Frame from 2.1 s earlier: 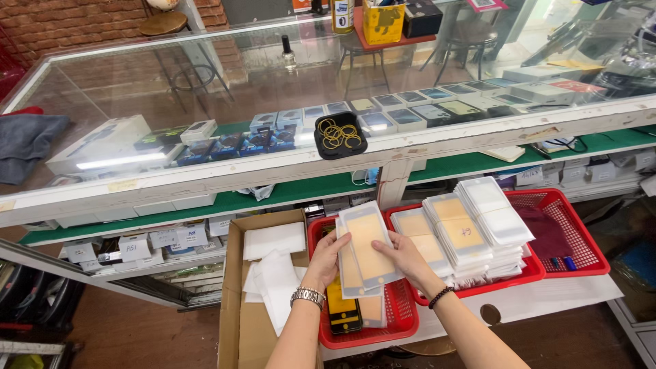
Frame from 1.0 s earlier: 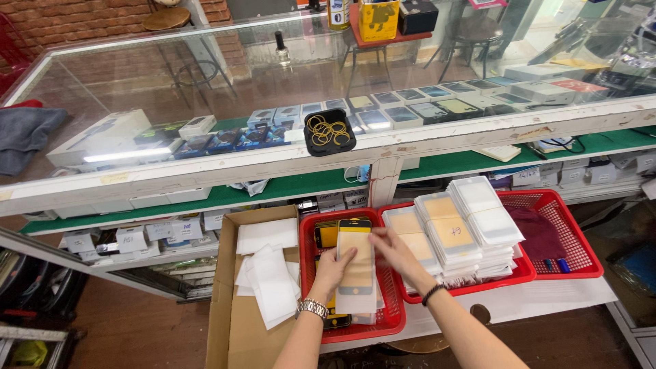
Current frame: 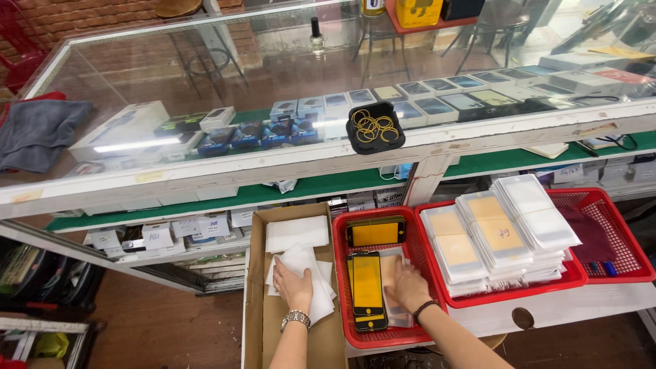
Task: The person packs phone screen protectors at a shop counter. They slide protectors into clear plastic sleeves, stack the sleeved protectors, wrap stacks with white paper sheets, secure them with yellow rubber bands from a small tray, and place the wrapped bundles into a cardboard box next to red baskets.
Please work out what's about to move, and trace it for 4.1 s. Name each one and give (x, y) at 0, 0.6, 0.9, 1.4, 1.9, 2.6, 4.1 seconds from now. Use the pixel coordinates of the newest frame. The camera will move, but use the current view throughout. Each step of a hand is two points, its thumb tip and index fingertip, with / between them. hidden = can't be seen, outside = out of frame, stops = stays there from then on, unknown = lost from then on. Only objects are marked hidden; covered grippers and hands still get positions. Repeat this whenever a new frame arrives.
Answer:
translucent white sleeve: (300, 273) (311, 283) (311, 283) (311, 283) hidden hidden hidden
yellow and black screen protector: (394, 279) (389, 255) (392, 251) (396, 231) (365, 280) (367, 294) (367, 294)
translucent white sleeve: (394, 279) (389, 255) (393, 251) (373, 292) (296, 274) (303, 271) hidden
yellow and black screen protector: hidden hidden hidden (397, 293) (397, 293) (397, 293) (381, 246)
translucent white sleeve: hidden hidden hidden (397, 293) (397, 293) (397, 293) (310, 275)
left hand: (309, 268)/(272, 254) (374, 237)/(372, 232) (386, 233)/(390, 234) (381, 272)/(376, 274) (295, 266)/(279, 255) (324, 252)/(307, 238) (312, 262)/(312, 259)
right hand: (385, 288)/(402, 251) (392, 258)/(387, 250) (398, 270)/(390, 266) (416, 200)/(413, 198) (368, 246)/(370, 241) (392, 252)/(394, 246) (394, 213)/(392, 213)

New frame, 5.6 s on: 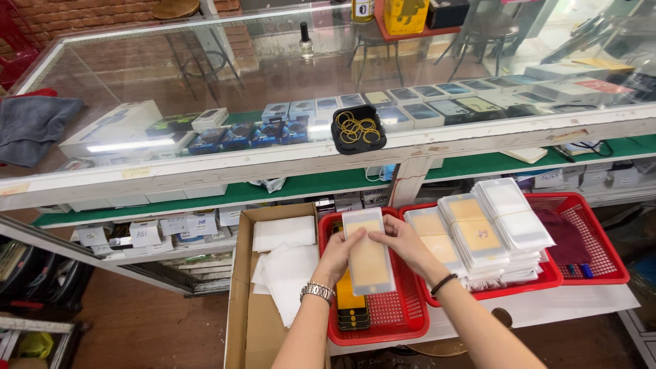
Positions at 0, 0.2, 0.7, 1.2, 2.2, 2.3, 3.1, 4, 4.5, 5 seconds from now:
yellow and black screen protector: (368, 252) (359, 230) (364, 253) (347, 264) hidden hidden hidden hidden hidden hidden
translucent white sleeve: (368, 252) (359, 230) (364, 263) (283, 283) hidden hidden hidden hidden hidden hidden
pile of empty white sleeves: (288, 281) (288, 281) (288, 281) (288, 281) (285, 271) (287, 269) (271, 279) (271, 238) (282, 227) (288, 231)
stack of yellow and black screen protectors: (351, 300) (351, 300) (351, 300) (351, 300) (351, 300) (351, 300) (351, 300) (351, 300) (346, 284) (348, 284)
left hand: (361, 228)/(364, 227) (352, 212)/(359, 212) (367, 248)/(369, 253) (279, 271)/(279, 267) (292, 265)/(276, 276) (294, 262)/(276, 273) (273, 288)/(260, 269) (263, 229)/(266, 232) (270, 229)/(260, 245) (325, 266)/(319, 261)
right hand: (372, 233)/(372, 227) (373, 255)/(369, 247) (372, 219)/(370, 218) (367, 238)/(365, 241) (307, 272)/(311, 255) (304, 277)/(311, 255) (284, 296)/(285, 251) (324, 247)/(334, 222) (356, 269)/(365, 265) (350, 276)/(364, 276)

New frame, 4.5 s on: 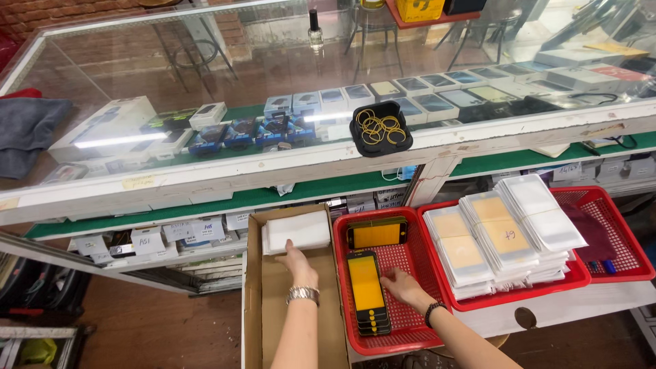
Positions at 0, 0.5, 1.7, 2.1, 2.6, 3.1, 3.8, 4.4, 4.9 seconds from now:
stack of yellow and black screen protectors: (367, 291) (372, 292) (406, 269) (440, 276) (414, 279) (413, 256) (392, 239) (420, 241) (437, 288)
yellow rubber band: hidden hidden hidden hidden hidden hidden hidden (436, 208) (478, 274)
left hand: (286, 238)/(275, 254) (347, 276)/(338, 269) (391, 241)/(404, 226) (477, 272)/(444, 221) (426, 244)/(412, 234) (426, 246)/(421, 241) (397, 222)/(398, 211) (423, 231)/(442, 214) (472, 292)/(469, 279)
right hand: (379, 276)/(387, 271) (374, 284)/(387, 283) (426, 262)/(407, 257) (454, 260)/(417, 266) (445, 279)/(419, 267) (426, 304)/(431, 260) (395, 137)/(397, 136) (442, 204)/(438, 206) (510, 200)/(475, 219)

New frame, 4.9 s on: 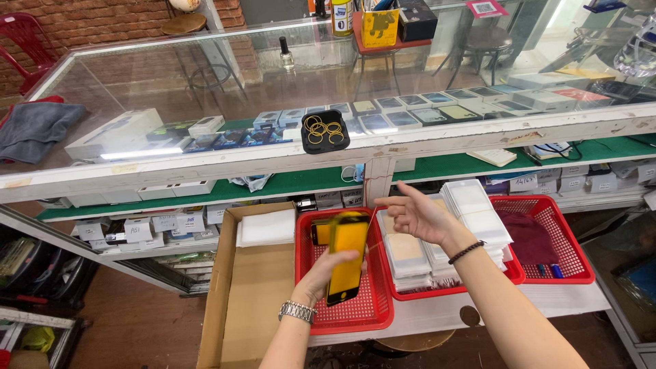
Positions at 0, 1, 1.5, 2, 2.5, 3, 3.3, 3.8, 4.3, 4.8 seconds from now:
stack of yellow and black screen protectors: (346, 257) (334, 272) (329, 231) (323, 228) (327, 228) (338, 234) stops
yellow rubber band: (375, 244) (336, 270) hidden hidden hidden hidden hidden hidden hidden hidden
bundle of sleeved screen protectors: (404, 249) (404, 249) (404, 249) (404, 249) (404, 249) (404, 249) (404, 249) (400, 234) (400, 248) (364, 277)
left hand: (357, 252)/(367, 247) (331, 261)/(343, 251) (314, 249)/(319, 249) (319, 228)/(329, 232) (322, 231)/(331, 234) (361, 224)/(367, 222) (389, 228)/(389, 223) (394, 223)/(388, 219) (397, 237)/(397, 236) (349, 247)/(371, 249)
right hand: (400, 183)/(377, 200) (358, 263)/(357, 257) (341, 238)/(339, 226) (341, 224)/(334, 205) (342, 226)/(334, 208) (374, 220)/(380, 200) (397, 246)/(410, 220) (402, 252)/(413, 227) (412, 250)/(413, 240) (363, 268)/(370, 267)

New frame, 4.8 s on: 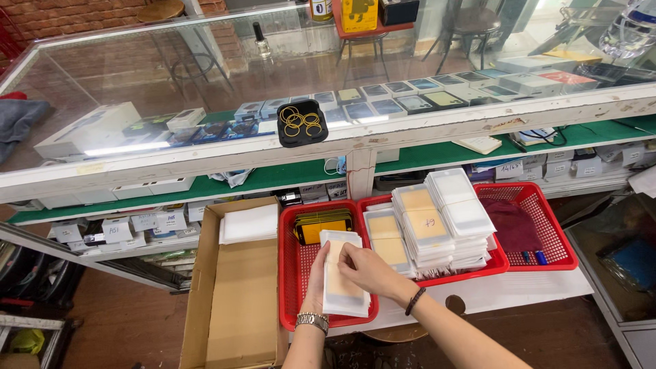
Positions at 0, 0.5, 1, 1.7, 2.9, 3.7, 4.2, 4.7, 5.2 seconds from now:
bundle of sleeved screen protectors: (344, 273) (314, 246) (278, 237) (321, 281) (334, 272) (330, 277) stops
yellow rubber band: (340, 266) (326, 269) (309, 168) hidden hidden hidden hidden hidden hidden
yellow and black screen protector: hidden hidden hidden hidden (339, 233) (326, 241) (291, 247) (280, 202) (268, 267)
translucent white sleeve: hidden hidden hidden hidden (350, 241) (342, 249) (312, 261) (280, 282) (249, 275)
left hand: (327, 244)/(350, 244) (293, 227)/(311, 221) (246, 222)/(271, 211) (315, 243)/(346, 252) (323, 251)/(318, 248) (319, 221)/(333, 221) (306, 243)/(313, 246) (269, 270)/(270, 270) (231, 261)/(229, 266)
right hand: (340, 266)/(347, 264) (329, 278)/(334, 278) (307, 167)/(315, 166) (318, 241)/(314, 225) (359, 249)/(357, 248) (349, 259)/(347, 250) (323, 257)/(323, 246) (324, 182)/(323, 179) (295, 251)/(302, 236)

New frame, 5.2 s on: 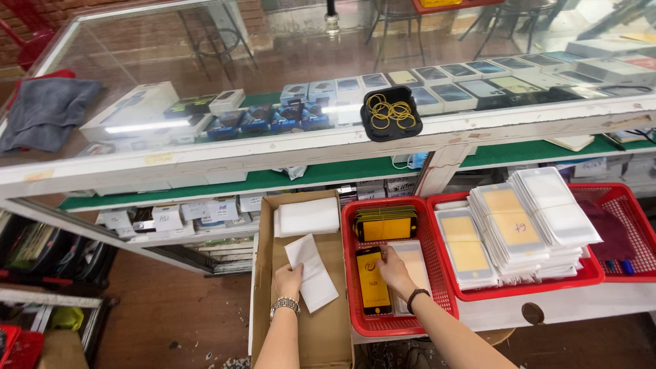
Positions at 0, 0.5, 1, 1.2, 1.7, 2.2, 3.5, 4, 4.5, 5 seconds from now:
yellow and black screen protector: (373, 280) (394, 286) (394, 286) (394, 286) (394, 286) (394, 286) hidden hidden hidden hidden
yellow and black screen protector: hidden hidden (411, 269) (414, 272) (406, 271) (409, 272) (393, 229) (374, 280) stops
translucent white sleeve: hidden hidden (411, 270) (415, 272) (408, 272) (410, 273) (363, 300) (308, 273) (316, 273) (316, 273)
sleeved screen protector: hidden hidden hidden hidden hidden hidden (404, 279) (404, 279) (399, 267) (411, 251)
left hand: (303, 262)/(299, 265) (335, 250)/(307, 238) (402, 257)/(381, 247) (411, 260)/(403, 257) (401, 251)/(397, 252) (411, 261)/(400, 260) (376, 279)/(376, 281) (301, 255)/(281, 254) (355, 236)/(334, 217) (389, 239)/(366, 225)
right hand: (375, 255)/(380, 237) (402, 289)/(410, 254) (408, 288)/(409, 256) (420, 285)/(419, 256) (422, 285)/(426, 260) (420, 290)/(420, 271) (425, 200)/(421, 199) (377, 242)/(374, 230) (400, 270)/(417, 242) (419, 247)/(423, 244)

